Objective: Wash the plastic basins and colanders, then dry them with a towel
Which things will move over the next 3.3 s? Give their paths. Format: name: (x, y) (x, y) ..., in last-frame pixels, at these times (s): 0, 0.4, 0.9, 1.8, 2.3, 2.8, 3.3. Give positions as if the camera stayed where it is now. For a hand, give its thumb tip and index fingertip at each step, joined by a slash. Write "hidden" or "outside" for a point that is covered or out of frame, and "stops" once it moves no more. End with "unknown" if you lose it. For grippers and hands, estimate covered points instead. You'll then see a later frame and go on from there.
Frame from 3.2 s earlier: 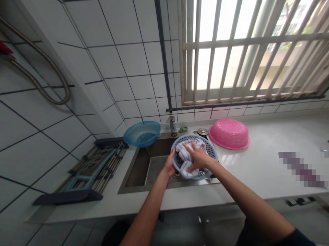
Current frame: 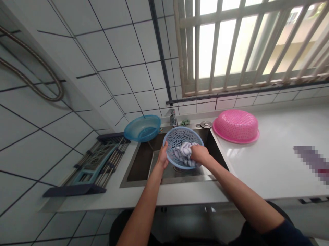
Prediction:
light blue plastic colander: (184, 148) (188, 151) (188, 154) (184, 150) (185, 152) (189, 154) hidden
gray striped towel: (185, 154) (174, 146) (186, 143) (178, 157) (176, 157) (180, 138) (176, 142)
left hand: (167, 141)/(170, 140) (170, 145)/(174, 142) (175, 145)/(176, 141) (170, 142)/(172, 141) (170, 143)/(172, 142) (179, 152)/(178, 141) unknown
right hand: (193, 156)/(192, 152) (183, 151)/(174, 149) (193, 144)/(189, 142) (176, 162)/(176, 156) (177, 163)/(175, 154) (181, 141)/(182, 137) (183, 144)/(178, 137)

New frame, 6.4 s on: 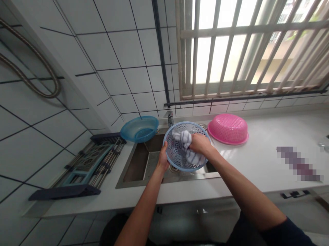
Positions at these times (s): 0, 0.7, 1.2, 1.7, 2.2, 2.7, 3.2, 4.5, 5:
light blue plastic colander: (187, 146) (187, 149) (189, 150) (187, 150) (189, 152) (192, 138) (180, 147) (184, 149) hidden
gray striped towel: (187, 145) (177, 153) (179, 148) (192, 150) (213, 128) (205, 129) (178, 165) (194, 133) (165, 181)
left hand: (167, 141)/(173, 139) (169, 143)/(172, 139) (171, 142)/(174, 140) (174, 144)/(172, 139) (177, 148)/(176, 138) (168, 141)/(168, 141) (169, 142)/(172, 142) (166, 141)/(171, 144) unknown
right hand: (192, 144)/(191, 140) (182, 157)/(180, 156) (183, 147)/(175, 146) (195, 153)/(194, 150) (213, 135)/(214, 128) (212, 136)/(211, 131) (191, 162)/(185, 157) (198, 133)/(191, 126) (179, 172)/(171, 168)

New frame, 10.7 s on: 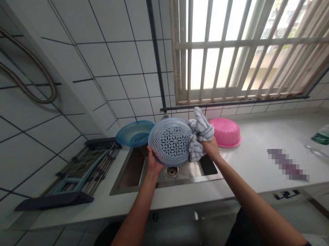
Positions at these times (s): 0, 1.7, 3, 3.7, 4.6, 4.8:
light blue plastic colander: (171, 141) hidden (181, 146) (186, 153) (181, 153) (183, 154)
gray striped towel: (200, 134) (176, 165) (205, 152) (217, 147) (187, 137) (169, 148)
right hand: (199, 138)/(198, 132) (179, 173)/(177, 173) (208, 154)/(208, 142) (211, 148)/(212, 141) (192, 139)/(192, 133) (171, 154)/(168, 147)

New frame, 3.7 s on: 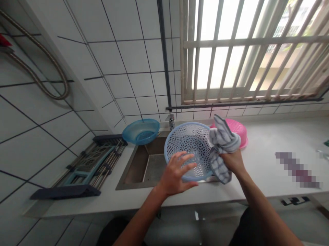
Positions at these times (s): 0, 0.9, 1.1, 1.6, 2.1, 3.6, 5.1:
gray striped towel: (223, 147) (192, 136) (173, 146) (188, 141) (174, 152) (171, 150) (182, 161)
left hand: (194, 180)/(193, 165) (173, 147)/(174, 139) (170, 146)/(171, 140) (168, 145)/(172, 143) unknown
right hand: (217, 148)/(217, 141) (196, 138)/(197, 132) (175, 152)/(173, 145) (198, 145)/(192, 138) (182, 145)/(178, 144) (176, 152)/(172, 148) (196, 164)/(194, 163)

